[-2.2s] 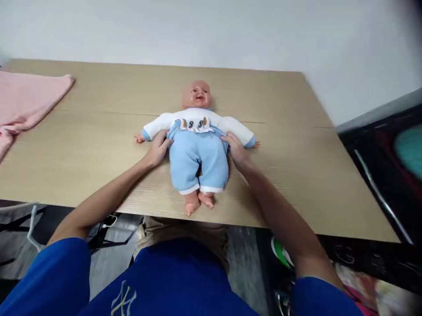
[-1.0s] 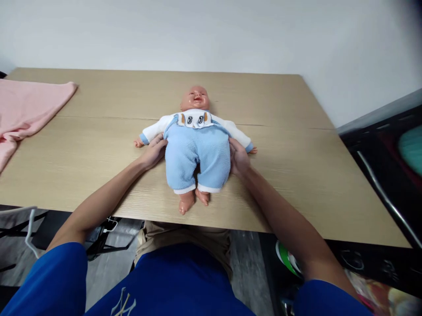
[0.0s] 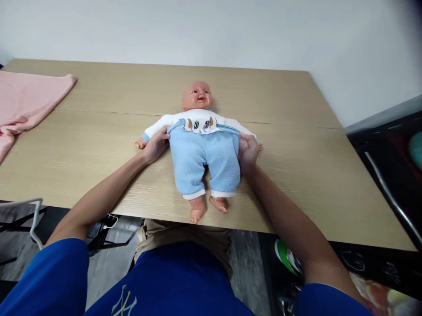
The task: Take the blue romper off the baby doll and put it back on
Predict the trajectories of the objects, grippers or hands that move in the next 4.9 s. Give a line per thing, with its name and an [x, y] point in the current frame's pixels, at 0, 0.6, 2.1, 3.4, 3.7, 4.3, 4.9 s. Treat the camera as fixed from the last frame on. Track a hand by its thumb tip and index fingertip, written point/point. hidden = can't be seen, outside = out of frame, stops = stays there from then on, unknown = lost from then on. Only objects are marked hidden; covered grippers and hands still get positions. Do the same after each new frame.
baby doll in white top: [202, 138] [199, 137] [192, 135] [195, 138] stops
light blue romper: [204, 154] [201, 155] [191, 155] [195, 157] [195, 155] [196, 156] [197, 158]
left hand: [171, 133]/[172, 136] [170, 126]/[170, 135] [154, 122]/[159, 127] unknown
right hand: [240, 129]/[220, 129] [230, 123]/[229, 119] [174, 126]/[184, 131] [195, 112]/[193, 113] [193, 116]/[196, 120] [218, 130]/[222, 124] [247, 130]/[256, 119]

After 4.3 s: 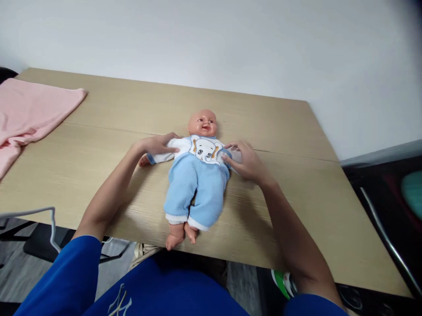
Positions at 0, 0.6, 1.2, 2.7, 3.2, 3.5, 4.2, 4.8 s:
left hand: [177, 153]/[177, 143] [229, 154]/[228, 150] [245, 157]/[235, 151] [214, 142]/[220, 138] [214, 143]/[220, 139] [222, 145]/[225, 142] [176, 158]/[174, 158] [181, 160]/[174, 161]
right hand: [221, 157]/[225, 150] [249, 161]/[258, 149] [223, 168]/[226, 158] unknown

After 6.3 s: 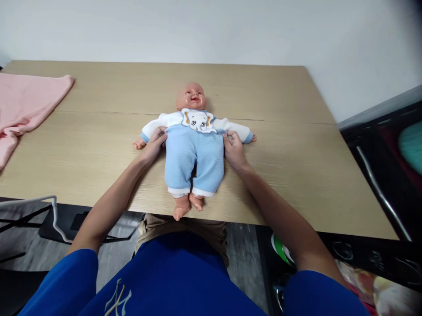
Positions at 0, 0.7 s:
right hand: [223, 132]/[222, 136] [227, 137]/[231, 135]

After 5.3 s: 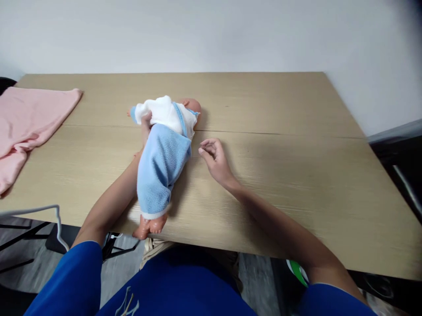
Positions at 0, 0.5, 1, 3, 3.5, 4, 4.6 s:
baby doll in white top: hidden [186, 148] [197, 163] outside [179, 303] [184, 286] [185, 285]
light blue romper: hidden [181, 175] [192, 187] outside [218, 288] [223, 278] [221, 278]
right hand: [197, 149]/[202, 146] [224, 154]/[222, 152] [256, 143]/[229, 141] outside outside outside/[196, 314] outside

